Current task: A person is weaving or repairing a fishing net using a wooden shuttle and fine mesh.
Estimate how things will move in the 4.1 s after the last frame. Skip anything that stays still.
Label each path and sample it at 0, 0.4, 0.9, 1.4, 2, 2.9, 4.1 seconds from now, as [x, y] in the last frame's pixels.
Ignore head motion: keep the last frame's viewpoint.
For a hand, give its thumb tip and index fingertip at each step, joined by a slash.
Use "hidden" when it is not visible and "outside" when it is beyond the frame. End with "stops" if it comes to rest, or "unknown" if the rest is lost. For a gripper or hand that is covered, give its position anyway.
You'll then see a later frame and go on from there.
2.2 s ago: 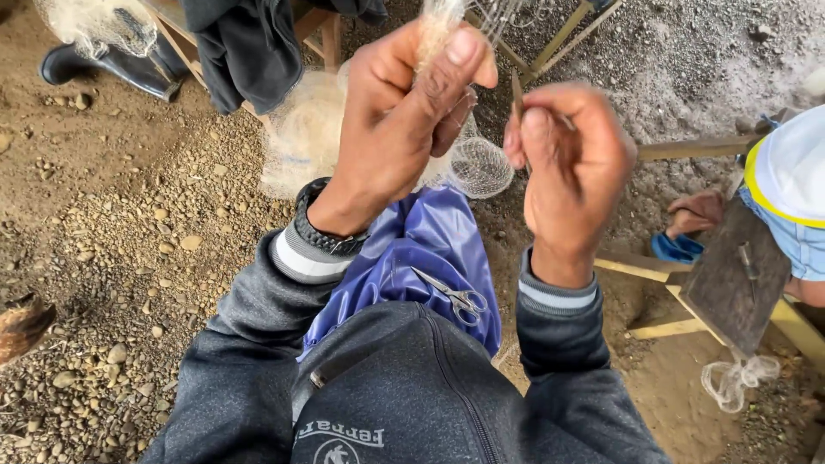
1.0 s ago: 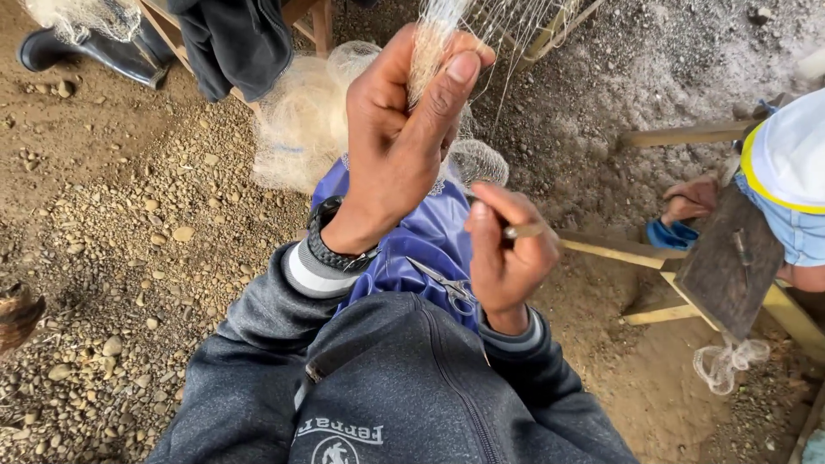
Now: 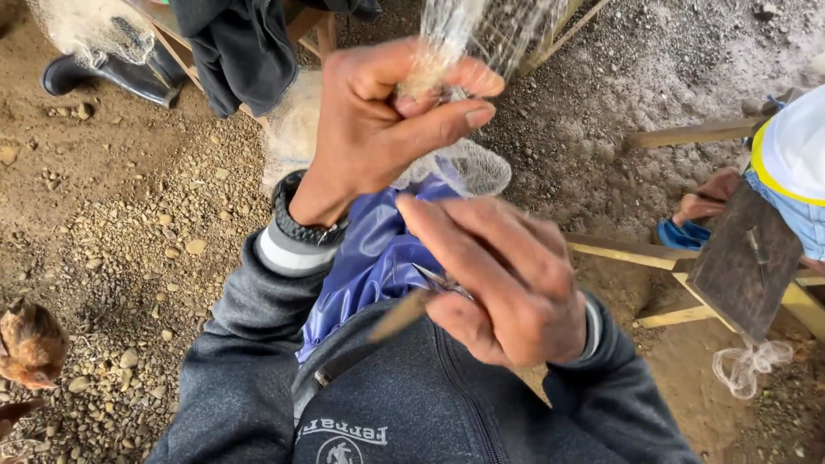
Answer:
wooden netting shuttle: [419, 304] [597, 49] [515, 52] [717, 203] [568, 210] [531, 179] [554, 113]
white fine-mesh fishing net: [429, 71] [405, 53] [422, 61] [417, 52] [382, 70] [366, 70] [380, 77]
left hand: [492, 111]/[487, 77] [456, 70]/[463, 58] [476, 85]/[476, 74] [483, 62]/[484, 39] [432, 72]/[442, 66] outside/[388, 7] [395, 2]/[420, 11]
right hand: [440, 303]/[409, 205] [598, 65]/[603, 24] [529, 106]/[549, 42] outside/[809, 264] [518, 172]/[509, 160] [494, 158]/[489, 128] [508, 91]/[492, 76]

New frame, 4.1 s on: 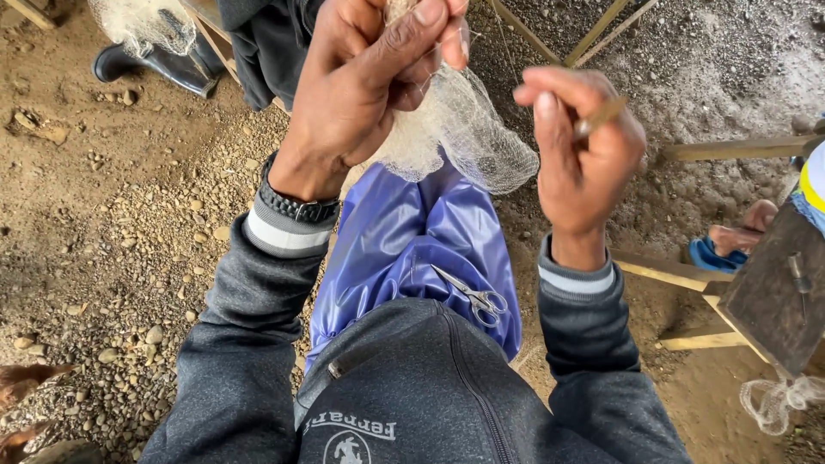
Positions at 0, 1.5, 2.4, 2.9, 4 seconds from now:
wooden netting shuttle: [593, 121] [677, 107] [475, 81] [817, 89] hidden
white fine-mesh fishing net: [419, 77] [415, 60] [432, 39] [431, 42] [430, 28]
left hand: [441, 4]/[464, 13] [452, 24]/[465, 35] [475, 32]/[453, 61] [490, 63]/[487, 45] [478, 44]/[478, 26]
right hand: [546, 97]/[531, 81] [704, 114]/[609, 68] [468, 82]/[464, 27] outside [543, 213]/[505, 188]

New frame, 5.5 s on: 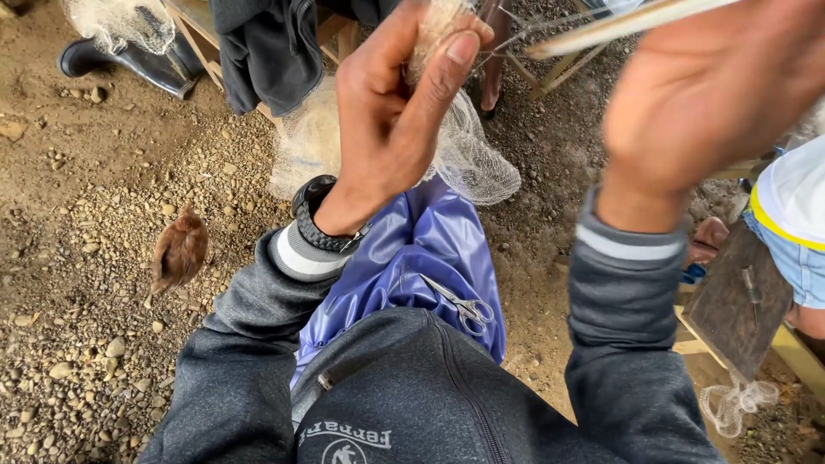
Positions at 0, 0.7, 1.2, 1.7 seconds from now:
wooden netting shuttle: [632, 23] [609, 104] [597, 150] hidden
left hand: [470, 43]/[490, 34] [485, 58]/[475, 66] [466, 78]/[465, 71] [459, 60]/[461, 70]

